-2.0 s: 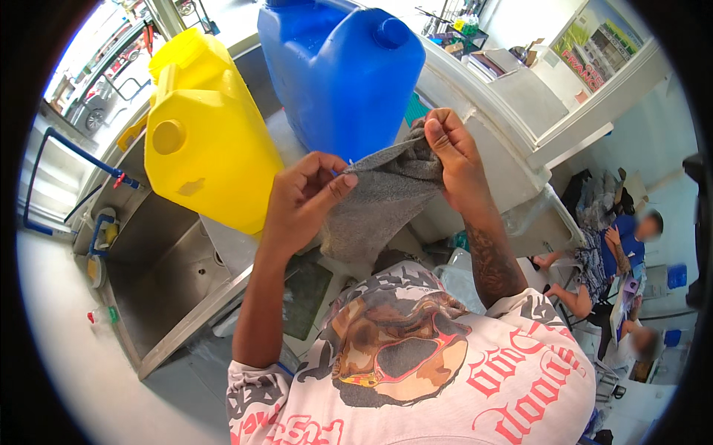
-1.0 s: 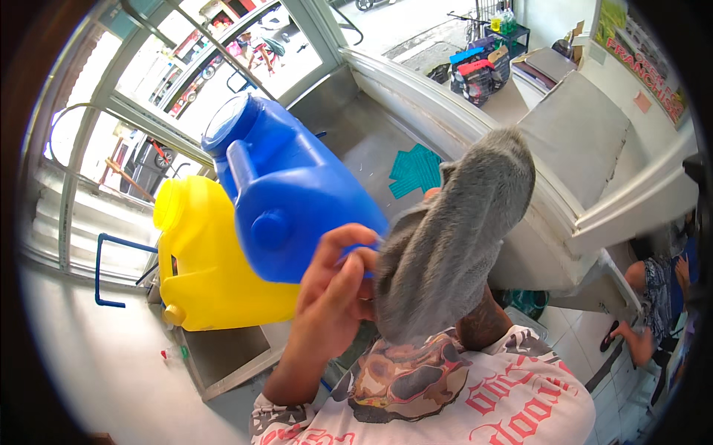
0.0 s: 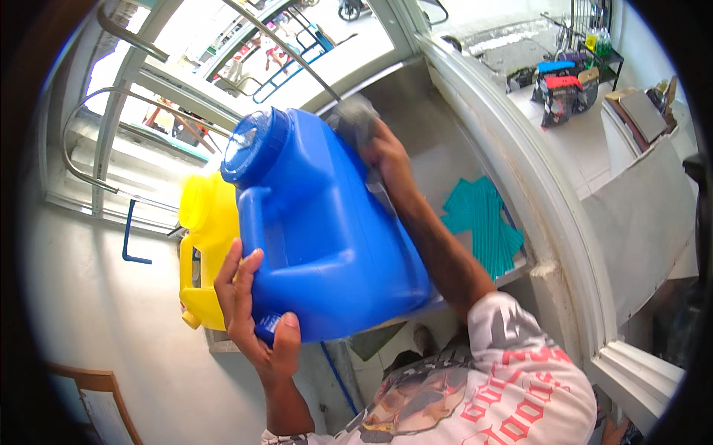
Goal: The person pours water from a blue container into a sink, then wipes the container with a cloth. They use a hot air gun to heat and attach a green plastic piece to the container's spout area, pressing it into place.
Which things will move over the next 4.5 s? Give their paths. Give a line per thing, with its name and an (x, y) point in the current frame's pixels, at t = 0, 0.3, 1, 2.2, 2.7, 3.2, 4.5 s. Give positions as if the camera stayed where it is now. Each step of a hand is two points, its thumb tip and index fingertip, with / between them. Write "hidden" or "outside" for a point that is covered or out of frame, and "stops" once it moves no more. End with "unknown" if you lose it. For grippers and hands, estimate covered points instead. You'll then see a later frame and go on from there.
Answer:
gray cloth: (356, 125) (320, 249) (309, 152) (281, 147) (270, 125) (262, 124) (300, 178)
blue water container: (323, 228) (304, 209) (312, 236) (298, 223) (316, 216) (314, 237) (324, 242)
left hand: (290, 317)/(253, 251) (297, 316)/(262, 251) (307, 305)/(269, 265) (323, 305)/(279, 253) (322, 302)/(281, 257) (311, 296)/(279, 259) (220, 339)/(214, 276)
right hand: (363, 128)/(350, 106) (381, 278)/(326, 243) (197, 155)/(194, 138) (312, 170)/(289, 144) (241, 127)/(259, 119) (296, 147)/(270, 115) (312, 210)/(298, 194)

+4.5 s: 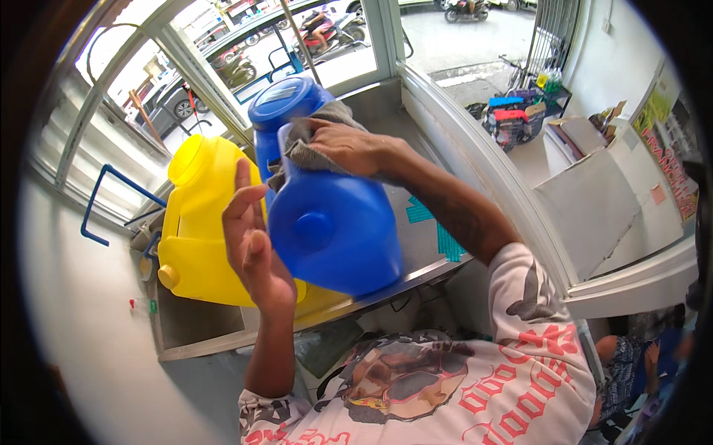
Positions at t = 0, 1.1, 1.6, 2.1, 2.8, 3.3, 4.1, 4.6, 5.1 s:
gray cloth: (312, 142) (372, 260) (377, 257) (296, 232) (296, 208) (287, 164) (293, 184) (296, 119) (295, 131)
blue water container: (325, 200) (285, 238) (285, 238) (285, 238) (301, 196) (330, 186) (346, 182) (374, 184) (375, 194)
left hand: (255, 234)/(253, 179) (266, 299)/(277, 280) (287, 324)/(298, 313) (294, 265)/(295, 248) (301, 217)/(311, 184) (291, 147)/(284, 129) (297, 154)/(296, 143) (308, 101)/(294, 87) (316, 106)/(301, 101)
right hand: (320, 169)/(303, 160) (351, 264)/(355, 243) (333, 268)/(346, 245) (300, 293)/(283, 278) (322, 202)/(330, 164) (378, 170)/(370, 139) (409, 164)/(405, 129) (368, 102)/(412, 106) (355, 98)/(375, 103)

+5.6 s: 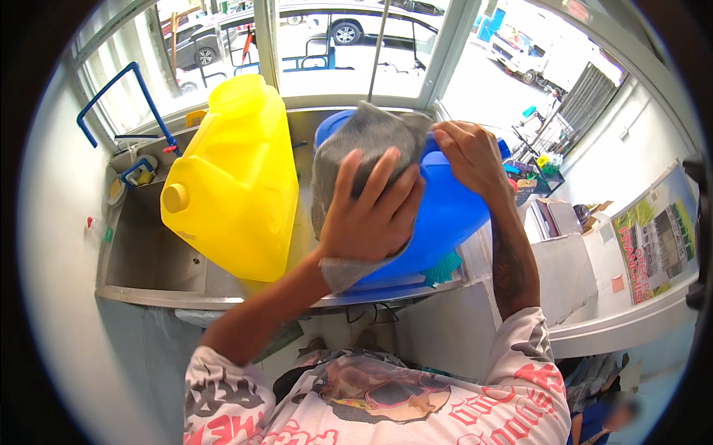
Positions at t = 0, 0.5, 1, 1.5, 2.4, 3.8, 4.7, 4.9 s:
gray cloth: (362, 161) (320, 197) (373, 205) (320, 161) (364, 172) (378, 313) (384, 327) (372, 299)
blue water container: (423, 206) (388, 197) (391, 198) (393, 198) (434, 218) (384, 204) (402, 207) (402, 207)
left hand: (409, 204)/(418, 179) (329, 166)/(350, 167) (367, 219)/(355, 203) (360, 134)/(384, 147) (433, 187)/(435, 167) (374, 304)/(359, 284) (302, 359)/(305, 350) (274, 355)/(278, 350)
right hand: (440, 131)/(437, 134) (439, 125)/(447, 136) (448, 125)/(454, 138) (439, 132)/(445, 140) (428, 128)/(428, 123) (491, 137)/(468, 147) (386, 311)/(373, 309) (380, 279)/(368, 285)

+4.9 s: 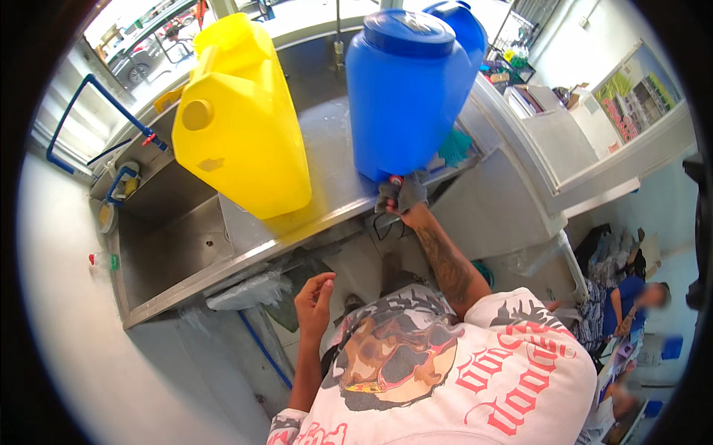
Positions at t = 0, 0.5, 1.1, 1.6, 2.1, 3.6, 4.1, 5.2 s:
gray cloth: (403, 194) (491, 110) (417, 43) (401, 7) (435, 162) (399, 120) (412, 164) (431, 216)
blue water container: (410, 95) (410, 95) (389, 92) (405, 76) (398, 60) (341, 85) (360, 93) (324, 104)
left hand: (330, 281)/(332, 275) (349, 190)/(352, 184) (304, 35)/(336, 34) (443, 99)/(380, 62) (377, 77)/(364, 50) (329, 85)/(318, 74) (319, 74)/(323, 64) (404, 175)/(400, 161)
right hand: (405, 171)/(395, 182) (495, 89)/(478, 69) (426, 21)/(420, 9) outside (424, 113)/(401, 109) (411, 121)/(435, 94) (406, 149)/(417, 142) (479, 206)/(458, 188)

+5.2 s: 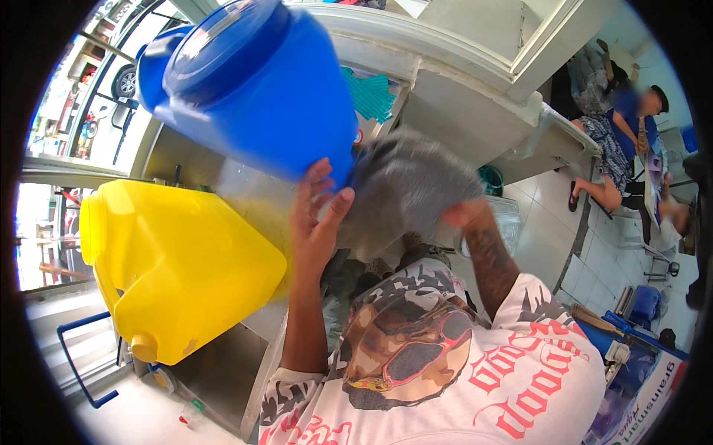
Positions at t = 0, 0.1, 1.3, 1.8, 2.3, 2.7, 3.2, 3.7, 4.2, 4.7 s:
gray cloth: (403, 189) (418, 169) (359, 95) (359, 95) (359, 95) (359, 95) (359, 95) (335, 44) (297, 64) (297, 64)
black hot air gun: hidden hidden (351, 167) (353, 181) (379, 231) (446, 204) (468, 194) (469, 189) (467, 183) (462, 178)
left hand: (343, 196)/(330, 178) (345, 187)/(332, 170) (336, 176)/(347, 185) (334, 208)/(338, 215) (396, 265)/(376, 254) (386, 135)/(376, 121) (315, 31)/(308, 35) (306, 33)/(296, 37) (314, 104)/(299, 106) (304, 101)/(294, 104)
right hand: (445, 161)/(410, 155) (457, 130)/(421, 118) (419, 290)/(416, 289) (398, 248)/(394, 246) (369, 242)/(370, 242) (453, 233)/(438, 221) (468, 215)/(468, 215) (471, 209)/(470, 209) (470, 204)/(468, 204) (465, 200)/(464, 199)

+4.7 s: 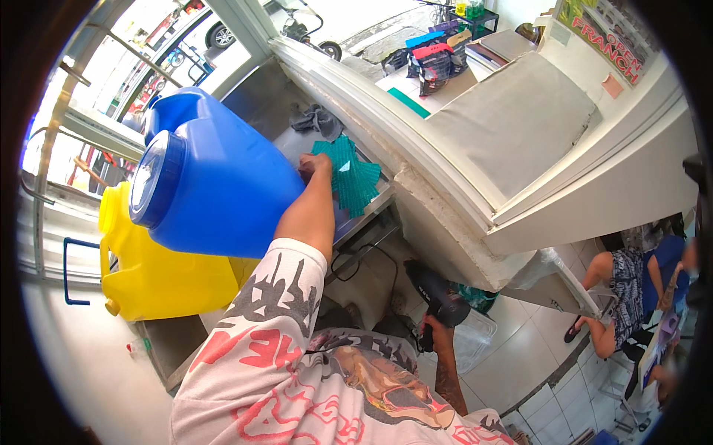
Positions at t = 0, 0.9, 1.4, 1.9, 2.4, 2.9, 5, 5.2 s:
black hot air gun: (436, 295) (433, 307) (405, 322) (389, 327) (380, 328) (377, 321) stops
left hand: (319, 156)/(311, 155) (378, 297)/(386, 282) (330, 245)/(328, 244) (336, 224)/(333, 213) (333, 219)/(333, 208) (335, 229)/(334, 220) (345, 225)/(342, 220) (348, 231)/(345, 229)
right hand: (426, 317)/(426, 315) (422, 329)/(424, 324) (391, 340)/(394, 331) (376, 343)/(376, 336) (368, 343)/(367, 338) (367, 336)/(366, 332) stops

